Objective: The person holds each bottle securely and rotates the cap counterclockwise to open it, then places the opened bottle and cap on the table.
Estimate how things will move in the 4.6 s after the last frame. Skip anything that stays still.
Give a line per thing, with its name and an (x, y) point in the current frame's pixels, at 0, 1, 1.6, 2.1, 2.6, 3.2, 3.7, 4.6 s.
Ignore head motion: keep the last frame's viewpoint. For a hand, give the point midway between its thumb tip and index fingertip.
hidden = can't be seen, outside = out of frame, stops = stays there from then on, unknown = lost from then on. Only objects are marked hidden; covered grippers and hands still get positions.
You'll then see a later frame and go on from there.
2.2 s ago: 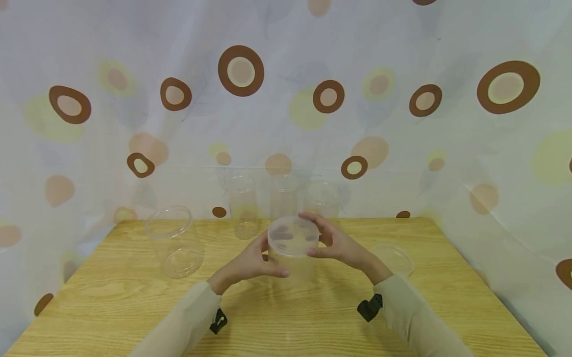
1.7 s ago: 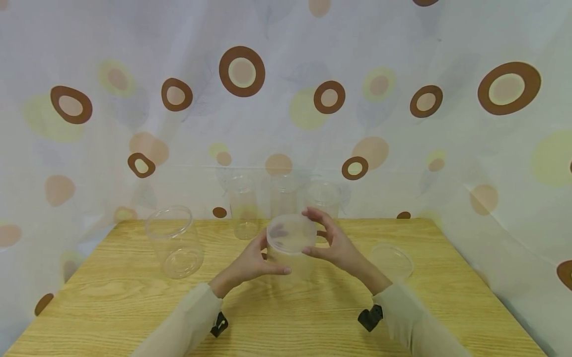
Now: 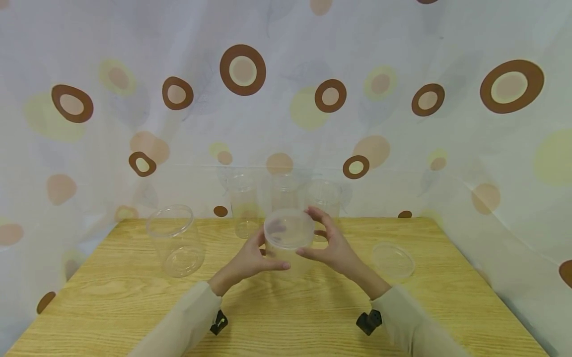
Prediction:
short wide clear plastic jar: (289, 254) (294, 266) (294, 266) (288, 258) (281, 252) (286, 252) (289, 250) (291, 249)
wide frosted plastic lid: (289, 229) (295, 239) (297, 236) (317, 219) (340, 227) (351, 243) (352, 253) (350, 264)
left hand: (294, 238) (296, 251) (296, 250) (291, 244) (284, 241) (288, 243) (292, 241) (293, 241)
right hand: (309, 226) (309, 231) (312, 226) (332, 213) (351, 222) (358, 233) (350, 243) (341, 259)

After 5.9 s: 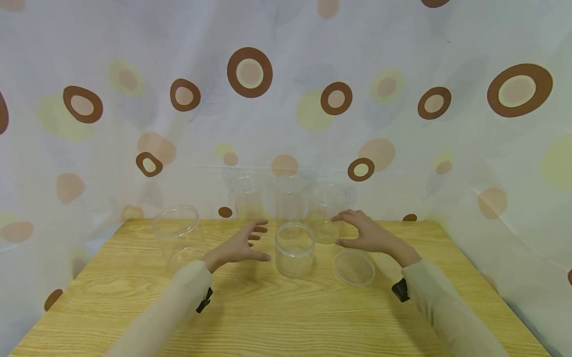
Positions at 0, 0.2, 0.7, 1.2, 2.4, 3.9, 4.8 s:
tall narrow clear plastic jar: (249, 209) (249, 209) (249, 209) (249, 209) (249, 209) (250, 212) (258, 227)
small clear plastic lid: (247, 182) (247, 182) (247, 182) (247, 182) (247, 183) (248, 180) (258, 192)
left hand: (277, 235) (270, 228) (255, 210) (247, 204) (252, 202) (254, 202) (263, 218)
right hand: (338, 229) (331, 217) (308, 194) (285, 184) (262, 184) (260, 181) (268, 190)

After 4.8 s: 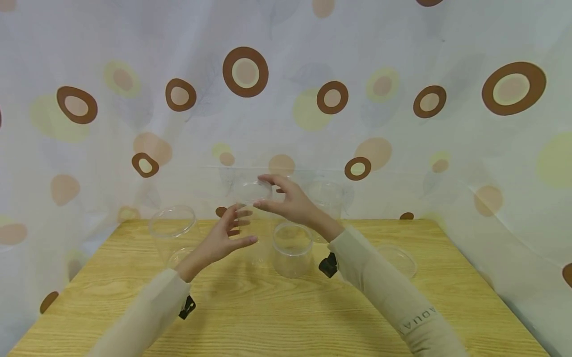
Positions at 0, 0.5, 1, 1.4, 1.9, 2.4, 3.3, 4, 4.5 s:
tall narrow clear plastic jar: (255, 227) (266, 241) (271, 248) (273, 250) (274, 251) (277, 260) stops
small clear plastic lid: (254, 191) (265, 202) (270, 208) (273, 208) (275, 210) (279, 218) stops
left hand: (259, 218) (271, 227) (277, 236) (279, 236) (280, 237) (282, 243) stops
right hand: (264, 189) (276, 198) (281, 205) (284, 204) (287, 210) (291, 214) (287, 212) (291, 210) (288, 213)

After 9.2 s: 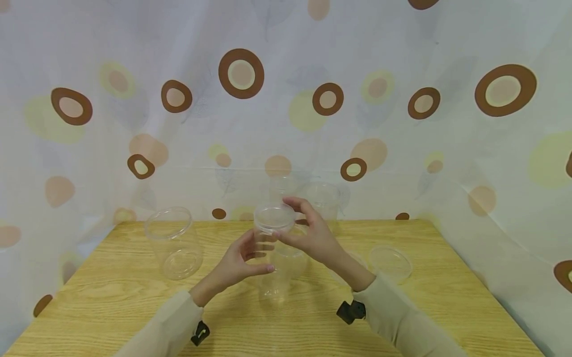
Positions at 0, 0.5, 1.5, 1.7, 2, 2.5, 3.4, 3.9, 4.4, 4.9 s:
tall narrow clear plastic jar: (274, 261) (274, 265) (273, 267) (274, 267) (274, 265) (274, 266) (273, 270) (259, 259) (243, 240) (236, 228)
small clear plastic lid: (274, 217) (274, 220) (273, 222) (275, 224) (274, 220) (274, 223) (281, 215) (304, 211) (317, 234) (317, 263)
left hand: (279, 244) (279, 246) (279, 247) (279, 248) (278, 247) (278, 248) (279, 252) (263, 247) (248, 228) (242, 222)
right hand: (285, 215) (287, 215) (284, 219) (286, 219) (282, 218) (282, 220) (289, 211) (312, 208) (323, 229) (320, 254)

